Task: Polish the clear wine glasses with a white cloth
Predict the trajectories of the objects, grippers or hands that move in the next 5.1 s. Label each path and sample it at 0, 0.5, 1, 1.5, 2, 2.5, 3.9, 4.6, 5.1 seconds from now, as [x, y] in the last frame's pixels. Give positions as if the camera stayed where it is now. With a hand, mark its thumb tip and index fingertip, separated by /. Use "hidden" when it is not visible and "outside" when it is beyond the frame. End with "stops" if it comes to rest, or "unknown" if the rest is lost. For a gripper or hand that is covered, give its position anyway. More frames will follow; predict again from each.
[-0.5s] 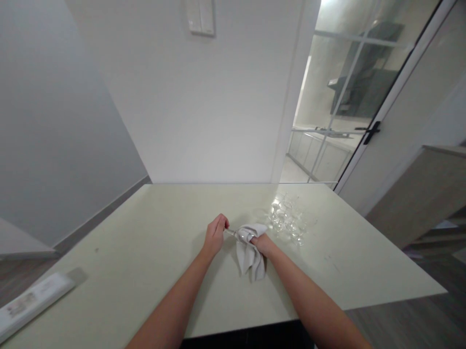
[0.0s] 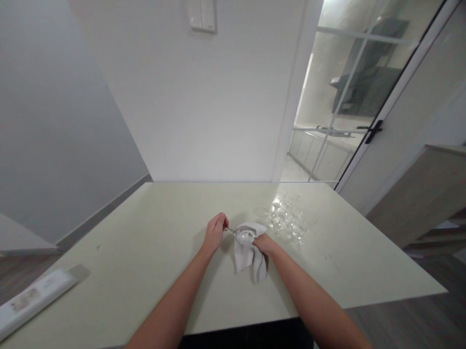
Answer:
clear wine glass: [240, 235] [240, 232] [247, 222] [240, 228] [240, 226] [238, 227] [226, 217] [236, 220] [239, 226]
white cloth: [250, 251] [247, 245] [253, 231] [246, 247] [244, 246] [243, 245] [249, 234] [248, 245] [248, 237]
left hand: [225, 214]/[227, 227] [224, 213]/[227, 225] [242, 225]/[241, 232] [238, 227]/[241, 218] [238, 227]/[239, 214] [242, 229]/[239, 215] [222, 211]/[222, 204] [241, 227]/[227, 202] [239, 239]/[242, 219]
right hand: [240, 237]/[237, 235] [243, 230]/[240, 229] [250, 221]/[248, 220] [235, 238]/[232, 236] [234, 237]/[232, 236] [234, 237]/[231, 236] [248, 222]/[244, 221] [245, 226]/[242, 223] [241, 234]/[241, 226]

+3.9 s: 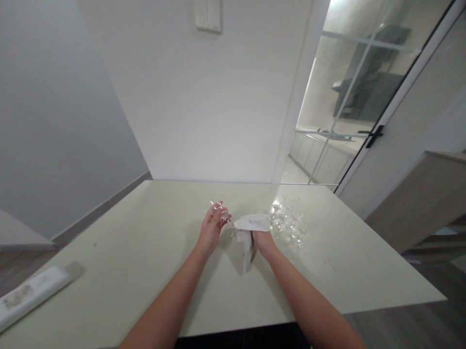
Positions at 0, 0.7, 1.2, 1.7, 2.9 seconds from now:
clear wine glass: [226, 217] [236, 220] [238, 227] [247, 218] [222, 215]
white cloth: [248, 235] [247, 246] [248, 237] hidden [246, 229]
left hand: [222, 211]/[222, 203] [240, 228]/[227, 202] [238, 240]/[241, 219] [240, 232]/[246, 217] [220, 212]/[219, 204]
right hand: [247, 223]/[244, 221] [244, 227]/[242, 223] [240, 234]/[240, 226] unknown

